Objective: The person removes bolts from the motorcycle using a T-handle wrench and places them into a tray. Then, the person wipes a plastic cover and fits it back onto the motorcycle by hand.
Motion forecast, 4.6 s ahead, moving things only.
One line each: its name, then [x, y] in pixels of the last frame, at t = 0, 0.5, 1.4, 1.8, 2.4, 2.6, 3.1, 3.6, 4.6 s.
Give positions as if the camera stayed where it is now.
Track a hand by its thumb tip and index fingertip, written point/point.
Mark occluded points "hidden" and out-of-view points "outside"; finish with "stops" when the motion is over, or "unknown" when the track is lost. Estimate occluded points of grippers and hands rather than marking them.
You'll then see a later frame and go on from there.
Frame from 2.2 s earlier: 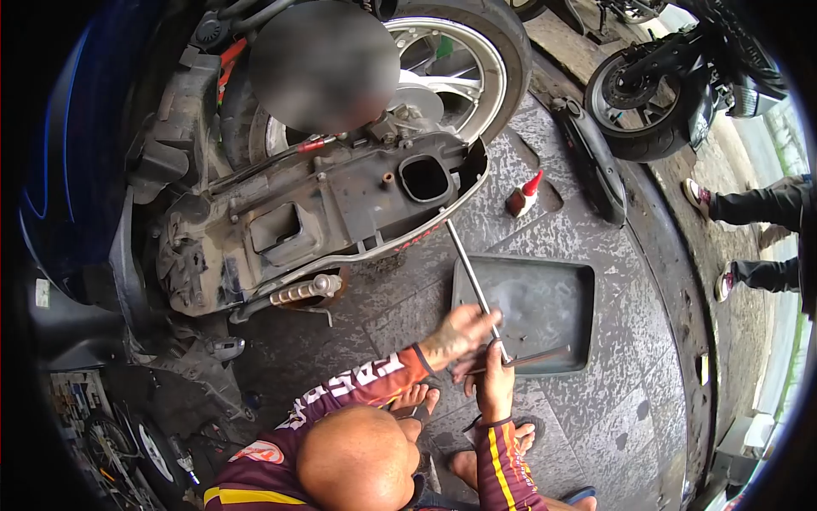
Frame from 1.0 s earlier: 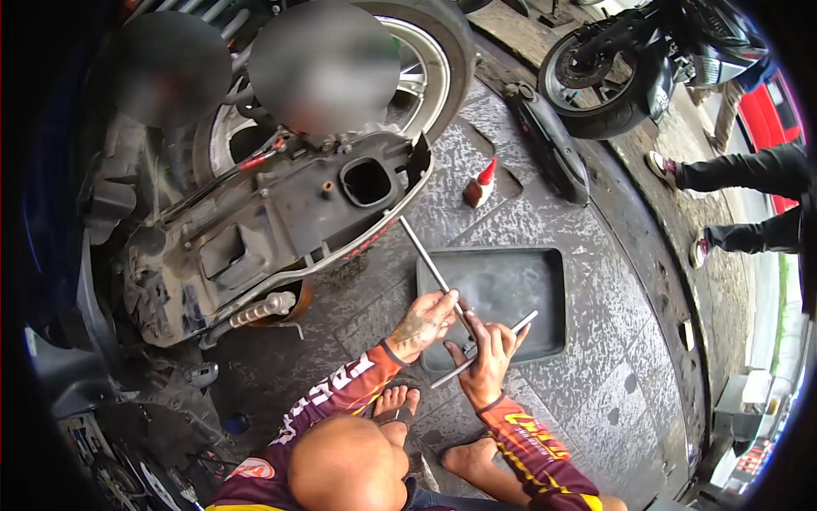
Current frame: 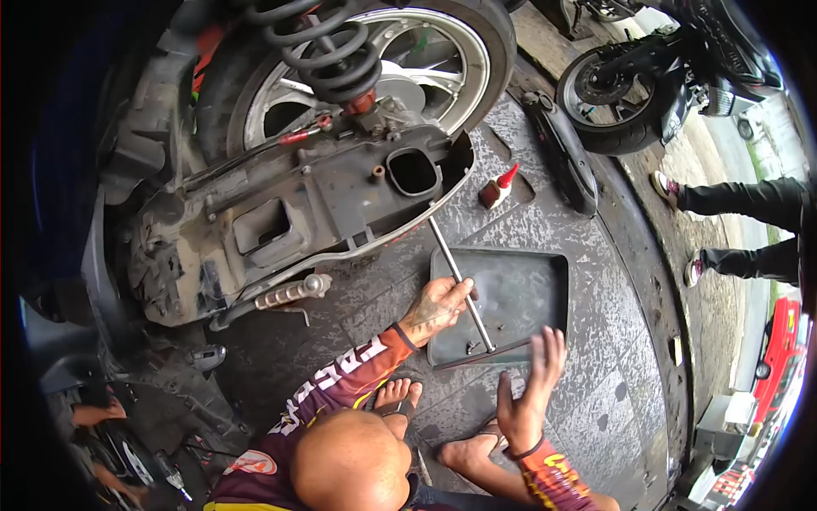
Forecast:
metal T-handle wrench: [462, 285] [461, 287] [463, 282] [463, 283] [466, 278] [504, 277] [611, 395] [569, 422] [542, 434]
left hand: [472, 280]/[476, 300] [463, 269]/[472, 291] [431, 199]/[434, 213] [430, 199]/[436, 211] [423, 194]/[440, 209] [411, 244]/[422, 251] [438, 358]/[428, 356] [362, 336]/[364, 340] [382, 382]/[383, 398]
right hand: [512, 371]/[530, 335] [471, 332]/[485, 309] [476, 326]/[481, 307] [476, 325]/[480, 305] [477, 325]/[481, 305] [529, 334]/[532, 316] [603, 435]/[612, 424] [542, 446]/[556, 441] [493, 422]/[506, 426]

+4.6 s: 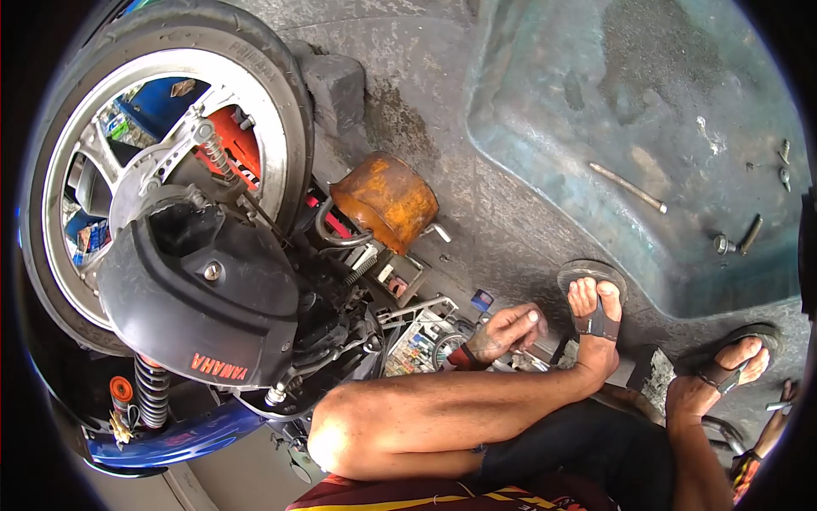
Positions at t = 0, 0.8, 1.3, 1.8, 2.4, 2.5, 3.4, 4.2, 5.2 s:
left hand: [534, 311]/[543, 332] [519, 289]/[531, 309] [418, 318]/[425, 305] [406, 360]/[405, 346] [386, 407]/[380, 400] [380, 412]/[373, 406] [461, 426]/[473, 431] [523, 321]/[522, 306] [479, 340]/[491, 332]
right hand: [742, 346]/[765, 347] [739, 340]/[760, 336] [749, 330]/[768, 315] unknown

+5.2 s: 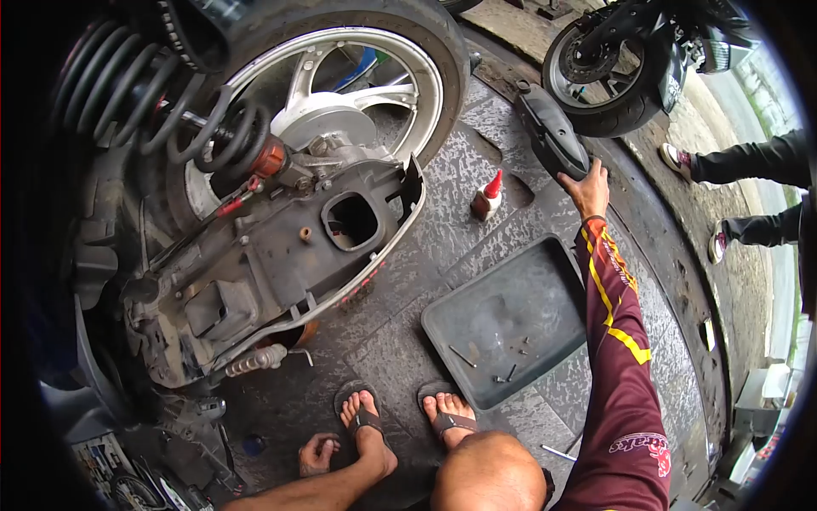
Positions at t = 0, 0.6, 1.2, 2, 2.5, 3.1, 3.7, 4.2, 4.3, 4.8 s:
long dark grey plastic cover: [553, 132] [692, 270] hidden [142, 447] [188, 476] outside outside outside outside outside
left hand: [328, 439]/[334, 437] outside/[286, 505] unknown
right hand: [564, 176]/[595, 163] [686, 408]/[721, 380] outside/[665, 471] outside unknown

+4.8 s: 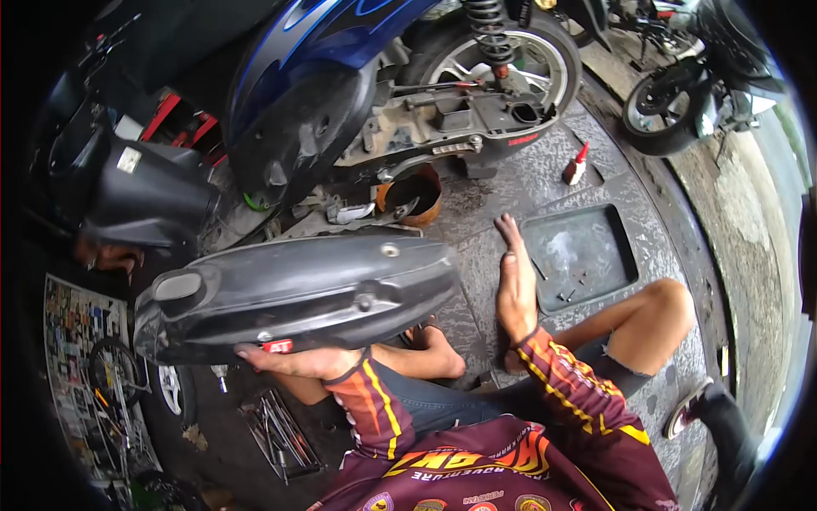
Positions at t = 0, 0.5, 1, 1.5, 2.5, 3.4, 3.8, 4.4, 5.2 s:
long dark grey plastic cover: [300, 294] [331, 238] [579, 80] [514, 167] [508, 139] [562, 236] [574, 237] [552, 242] [560, 228]
left hand: [247, 354]/[238, 305] [359, 289]/[359, 236] [600, 158]/[576, 111] [475, 195]/[480, 176] [516, 134]/[488, 80] [462, 208]/[462, 220] [485, 214]/[479, 218] [492, 201]/[476, 212] [513, 165]/[492, 173]
right hand: [487, 264]/[493, 229] [474, 324]/[482, 187] [621, 219]/[645, 113] [594, 219]/[607, 163] [572, 157]/[542, 129] [589, 271]/[589, 245] [541, 251]/[550, 203] [567, 242]/[580, 224] [587, 247]/[597, 230]

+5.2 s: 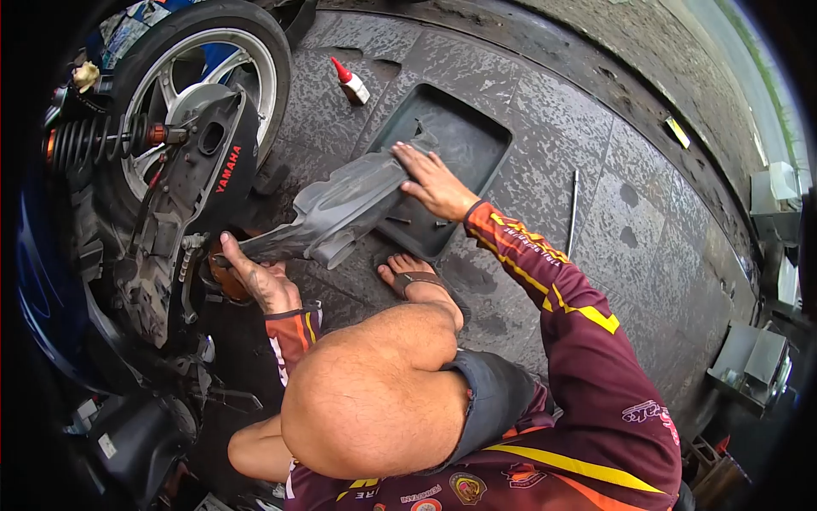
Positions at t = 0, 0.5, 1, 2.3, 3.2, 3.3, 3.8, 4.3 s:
long dark grey plastic cover: [345, 207] [339, 212] [342, 209] [325, 225] [331, 208] [330, 213] [331, 209] [333, 216]
left hand: [223, 234]/[237, 233] [226, 239]/[232, 238] [224, 242]/[231, 241] [224, 246]/[233, 261] [218, 249]/[234, 258] [218, 255]/[238, 258] [223, 263]/[242, 262] [226, 265]/[246, 268]
right hand: [403, 183]/[403, 149] [412, 178]/[410, 150] [419, 146]/[429, 136] [364, 230]/[361, 192] [356, 249]/[349, 216] [368, 233]/[362, 203] [403, 187]/[398, 163] [407, 168]/[417, 149]

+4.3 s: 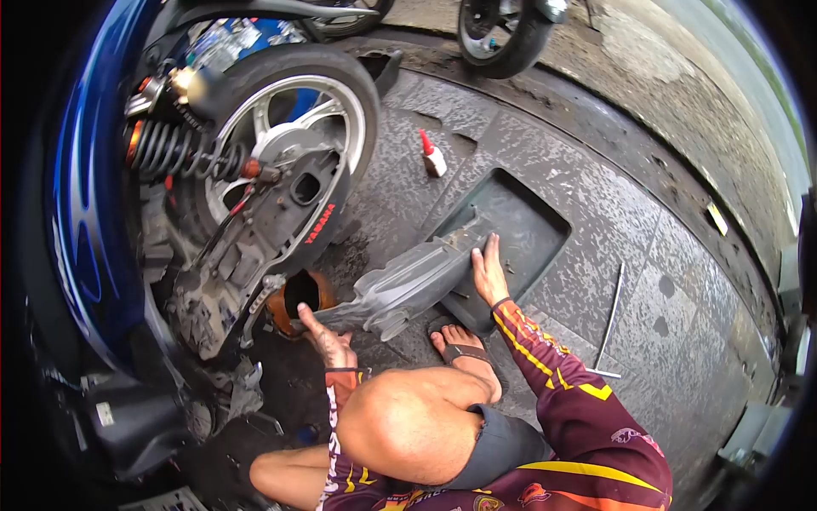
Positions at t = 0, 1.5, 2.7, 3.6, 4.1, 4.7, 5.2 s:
long dark grey plastic cover: [406, 284] [225, 418] [205, 428] [226, 406] [235, 410] [236, 419] [238, 419]
left hand: [298, 307]/[309, 311] [164, 468]/[167, 435] [173, 450]/[180, 424] [183, 433]/[197, 410] [189, 437]/[201, 414] [192, 437]/[202, 415] unknown
right hand: [478, 250]/[488, 233] [237, 209]/[240, 207] [218, 201]/[222, 200] [226, 237]/[226, 232] [239, 227]/[233, 228] [231, 216]/[228, 221] [234, 195]/[233, 200]

